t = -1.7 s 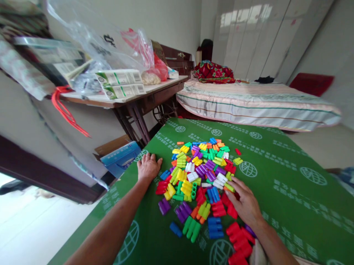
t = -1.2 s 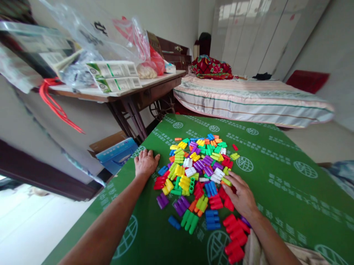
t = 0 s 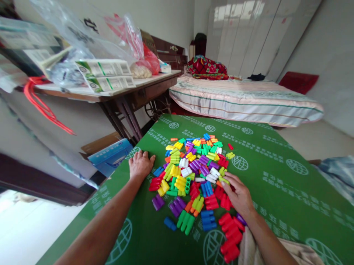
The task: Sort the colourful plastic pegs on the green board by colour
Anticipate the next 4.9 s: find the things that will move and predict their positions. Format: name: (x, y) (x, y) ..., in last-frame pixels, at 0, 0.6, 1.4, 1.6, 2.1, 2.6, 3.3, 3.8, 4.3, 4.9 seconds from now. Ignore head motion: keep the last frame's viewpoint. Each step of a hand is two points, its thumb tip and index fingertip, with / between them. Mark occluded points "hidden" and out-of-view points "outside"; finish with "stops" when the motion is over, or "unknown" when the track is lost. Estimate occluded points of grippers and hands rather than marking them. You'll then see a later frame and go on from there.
lime green peg block: (224, 180) (229, 176) (229, 181) (231, 183) (241, 182) (243, 185) (245, 189) (247, 192) stops
right hand: (223, 183)/(220, 178) (231, 178)/(227, 175) (227, 182)/(224, 176) (228, 182)/(224, 178) (236, 180)/(235, 176) (243, 179)/(242, 177) (246, 188)/(244, 185) (247, 205)/(244, 196) (246, 208)/(243, 200) (246, 209)/(242, 201)

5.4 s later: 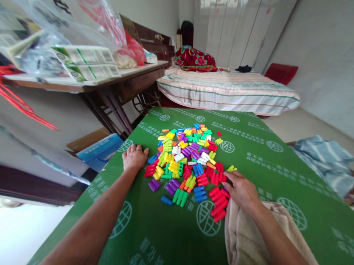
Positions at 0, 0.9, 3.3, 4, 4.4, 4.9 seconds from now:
red peg blocks: (218, 178) (215, 177) (275, 153) (261, 155) stops
right hand: (226, 181)/(221, 175) (217, 183)/(215, 175) (255, 159)/(258, 157) (206, 190)/(202, 182) (199, 179)/(196, 170) (200, 179)/(199, 178)

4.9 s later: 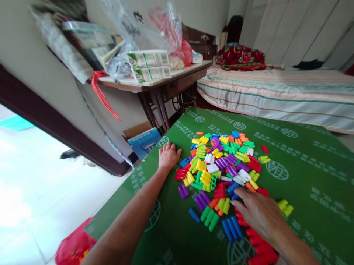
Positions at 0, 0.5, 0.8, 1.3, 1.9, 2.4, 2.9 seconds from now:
right hand: (236, 199)/(234, 196) (190, 197)/(189, 179) (197, 209)/(193, 195) (209, 205)/(206, 192) (242, 191)/(237, 180) (266, 214)/(255, 205) (260, 238)/(249, 224)

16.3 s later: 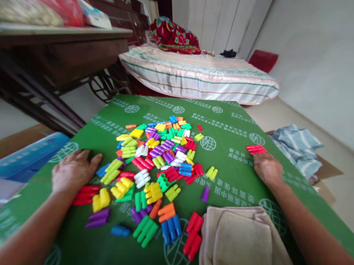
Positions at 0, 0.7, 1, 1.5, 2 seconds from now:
red peg blocks: (193, 236) (193, 236) (196, 244) (191, 226) (206, 198)
right hand: (257, 159)/(255, 159) (195, 207)/(194, 211) (204, 232)/(198, 242) (200, 221)/(198, 225) (213, 199)/(214, 202)

